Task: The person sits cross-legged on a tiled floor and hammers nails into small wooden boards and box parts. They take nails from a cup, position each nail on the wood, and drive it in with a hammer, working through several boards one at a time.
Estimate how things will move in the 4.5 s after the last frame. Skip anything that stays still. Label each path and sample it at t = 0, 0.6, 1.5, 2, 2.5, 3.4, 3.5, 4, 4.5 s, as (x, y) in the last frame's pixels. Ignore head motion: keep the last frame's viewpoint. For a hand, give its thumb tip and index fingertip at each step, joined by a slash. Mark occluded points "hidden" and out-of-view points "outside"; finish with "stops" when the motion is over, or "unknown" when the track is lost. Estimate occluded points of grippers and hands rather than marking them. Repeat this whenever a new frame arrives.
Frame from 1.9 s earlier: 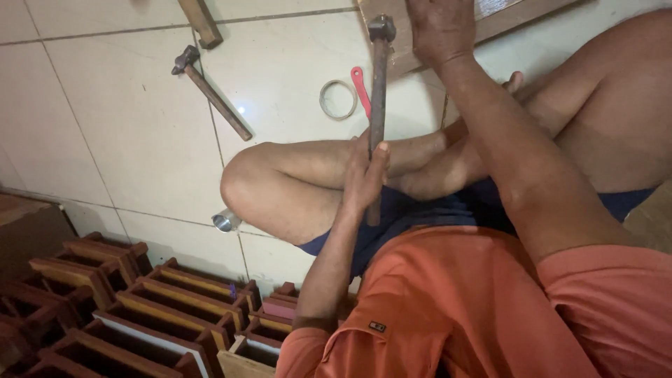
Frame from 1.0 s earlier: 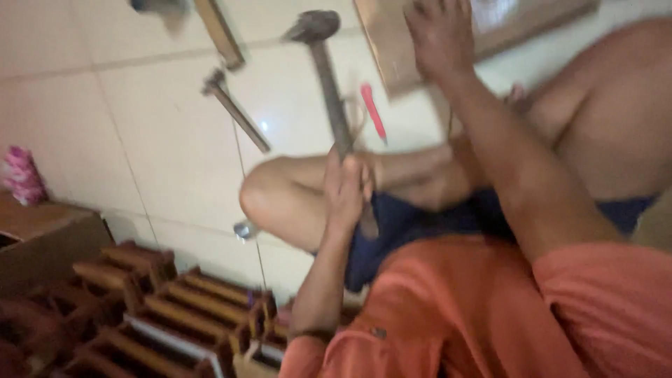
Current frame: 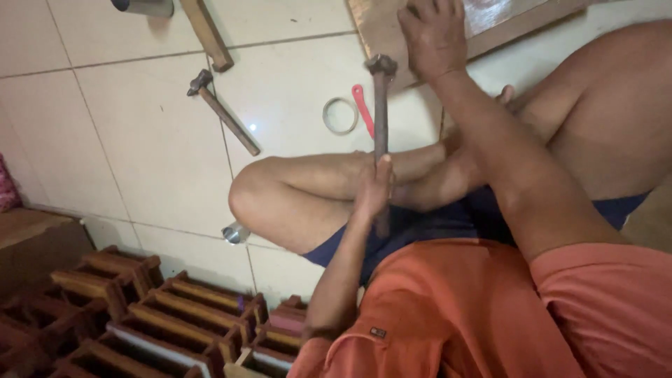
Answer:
long-handled dark hammer: (381, 136) (364, 122) (385, 149) (390, 144) (392, 153) (345, 107) (334, 83) (352, 52) (352, 52)
left hand: (387, 152)/(386, 160) (376, 164)/(382, 169) (390, 173)/(392, 181) (397, 169)/(395, 173) (397, 176)/(396, 176) (356, 125)/(338, 104) (345, 110)/(323, 89) (401, 69)/(402, 66) (398, 46)/(423, 54)
right hand: (413, 36)/(404, 24) (412, 40)/(407, 31) (419, 49)/(410, 38) (422, 46)/(416, 38) (421, 50)/(412, 40) (413, 42)/(405, 29) (406, 61)/(399, 39) (414, 101)/(403, 66) (442, 81)/(426, 43)

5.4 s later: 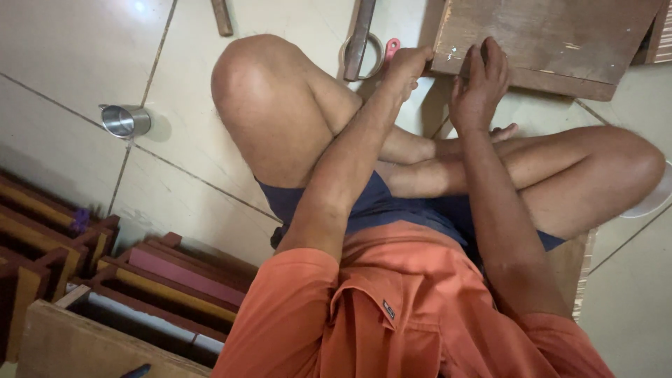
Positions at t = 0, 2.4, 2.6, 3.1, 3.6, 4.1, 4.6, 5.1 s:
left hand: (440, 40)/(436, 54) outside outside outside outside outside outside outside
right hand: (460, 78)/(475, 43) outside outside outside outside outside outside outside

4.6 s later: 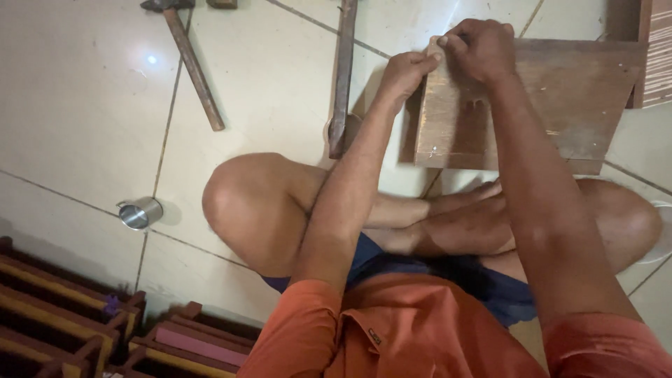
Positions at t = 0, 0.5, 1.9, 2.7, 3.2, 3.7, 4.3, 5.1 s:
long-handled dark hammer: (343, 68) (343, 68) (343, 68) (343, 68) (343, 68) (343, 68) (343, 68) (345, 44)
small metal nail: hidden hidden hidden hidden (469, 38) (468, 42) (467, 43) (453, 33)
left hand: (447, 46)/(444, 57) (439, 52)/(433, 64) (419, 17)/(416, 31) (449, 30)/(440, 40) (456, 32)/(449, 45) (461, 32)/(450, 51) (463, 30)/(455, 48) (349, 60)/(330, 39)
right hand: (431, 33)/(442, 33) (418, 25)/(429, 24) (612, 193)/(608, 194) (622, 160)/(622, 160) (460, 41)/(465, 34) (466, 46)/(471, 38) (464, 51)/(469, 45) (450, 43)/(455, 42)

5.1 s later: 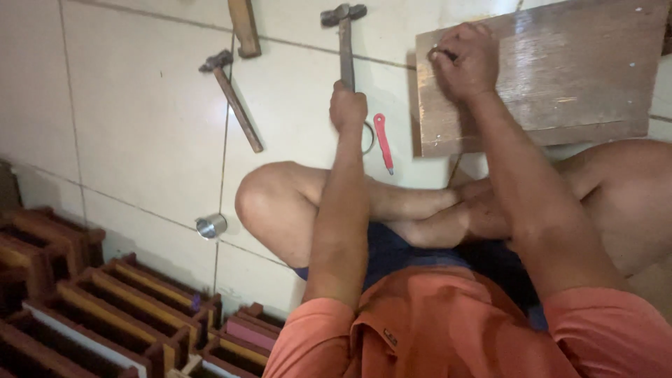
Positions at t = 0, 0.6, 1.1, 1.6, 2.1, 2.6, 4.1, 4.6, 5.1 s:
long-handled dark hammer: (348, 79) (396, 105) (407, 113) (407, 110) (403, 141) (402, 142) (264, 38) (372, 62) (399, 85)
left hand: (355, 90)/(339, 77) (399, 151)/(406, 122) (406, 134)/(399, 117) (405, 133)/(395, 111) (404, 156)/(393, 135) (399, 162)/(391, 140) (322, 148)/(332, 125) (384, 138)/(381, 118) (392, 132)/(389, 127)
right hand: (436, 57)/(439, 56) (430, 56)/(435, 56) (432, 56)/(435, 51) (433, 55)/(435, 50) (447, 40)/(447, 12) (436, 46)/(440, 23) (444, 31)/(444, 19) (449, 33)/(446, 16) (441, 42)/(438, 29)

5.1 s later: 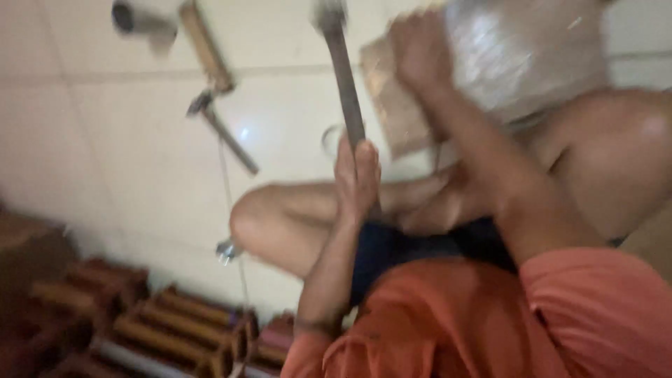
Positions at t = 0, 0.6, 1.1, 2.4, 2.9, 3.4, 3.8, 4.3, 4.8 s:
long-handled dark hammer: (351, 105) (266, 117) (304, 108) (336, 193) (366, 183) (371, 178) stops
left hand: (360, 144)/(359, 138) (308, 158)/(329, 160) (345, 167)/(345, 144) (357, 213)/(353, 206) (385, 200)/(380, 203) (391, 197)/(384, 197) (391, 198)/(386, 199) stops
right hand: (396, 46)/(391, 34) (398, 29)/(395, 19) (398, 29)/(391, 19) (440, 80)/(455, 44) outside outside outside outside outside

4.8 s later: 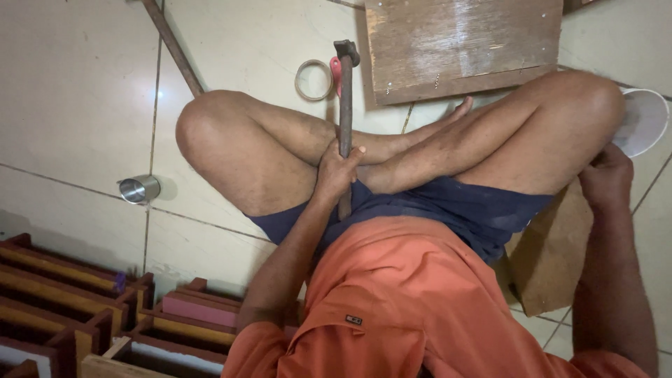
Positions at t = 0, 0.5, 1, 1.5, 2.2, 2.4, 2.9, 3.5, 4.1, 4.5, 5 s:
long-handled dark hammer: (345, 124) (346, 125) (346, 123) (344, 73) (331, 40) stops
left hand: (363, 148)/(355, 150) (363, 149)/(355, 151) (361, 151)/(352, 152) (358, 97)/(336, 69) (364, 17)/(389, 43) (365, 17)/(384, 48) (353, 18)/(371, 39) (364, 22)/(377, 45) (367, 22)/(378, 39) (369, 23)/(377, 40) (356, 30)/(339, 23)
right hand: (571, 155)/(579, 144) (585, 161)/(589, 154) (504, 79)/(516, 57) (394, 38)/(398, 34) (394, 36)/(397, 32) (396, 41)/(399, 34) (396, 41)/(398, 33) (393, 41)/(396, 37) (390, 41)/(387, 34) stops

